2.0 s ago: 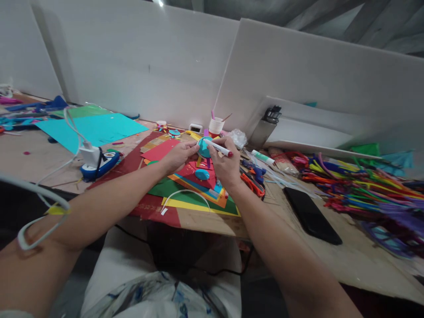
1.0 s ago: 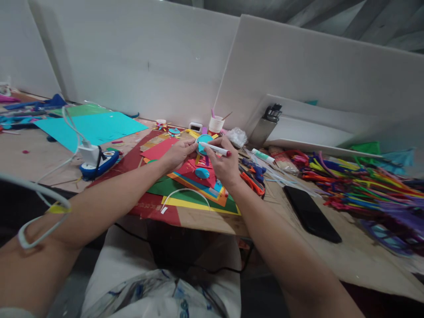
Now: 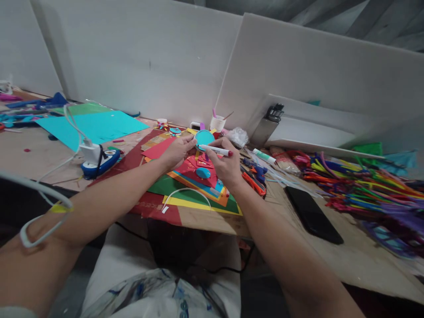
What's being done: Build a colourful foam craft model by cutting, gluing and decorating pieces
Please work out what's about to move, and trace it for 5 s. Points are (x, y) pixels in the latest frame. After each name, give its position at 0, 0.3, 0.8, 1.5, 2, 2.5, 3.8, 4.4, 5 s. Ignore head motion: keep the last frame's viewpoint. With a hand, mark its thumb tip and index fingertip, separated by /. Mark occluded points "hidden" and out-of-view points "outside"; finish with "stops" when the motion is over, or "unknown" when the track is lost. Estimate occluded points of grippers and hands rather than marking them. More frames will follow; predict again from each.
white marker with red end: (217, 150) (216, 150) (220, 150) (223, 148) (225, 148) (231, 143) (223, 147) stops
left hand: (203, 139)/(200, 144) (202, 137)/(201, 142) (201, 135)/(202, 138) (200, 134)/(201, 135) (200, 133)/(201, 135) (195, 136)/(198, 136) (197, 138)/(200, 143) (195, 136)/(198, 140) (195, 135)/(199, 140)
right hand: (205, 148)/(209, 150) (206, 148)/(209, 150) (208, 148)/(211, 149) (213, 147)/(215, 148) (214, 146)/(216, 147) (222, 141)/(221, 139) (211, 143)/(212, 139) stops

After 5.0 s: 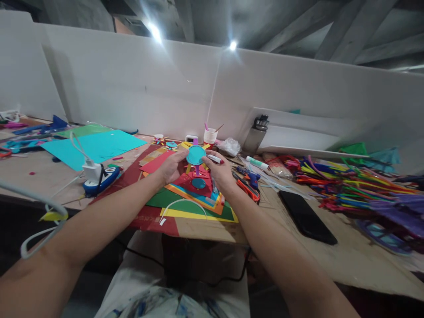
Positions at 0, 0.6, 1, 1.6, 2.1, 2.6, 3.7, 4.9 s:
white marker with red end: (215, 158) (219, 160) (218, 160) (217, 160) (211, 163) stops
left hand: (189, 149)/(193, 153) (189, 152)/(192, 156) (190, 153)/(193, 157) (190, 151)/(195, 154) (193, 154)/(194, 158) (196, 155)/(197, 159) stops
right hand: (202, 157)/(203, 152) (209, 153)/(207, 152) (208, 152)/(207, 152) (207, 153)/(207, 155) (200, 158)/(202, 157) (199, 160)/(201, 159) stops

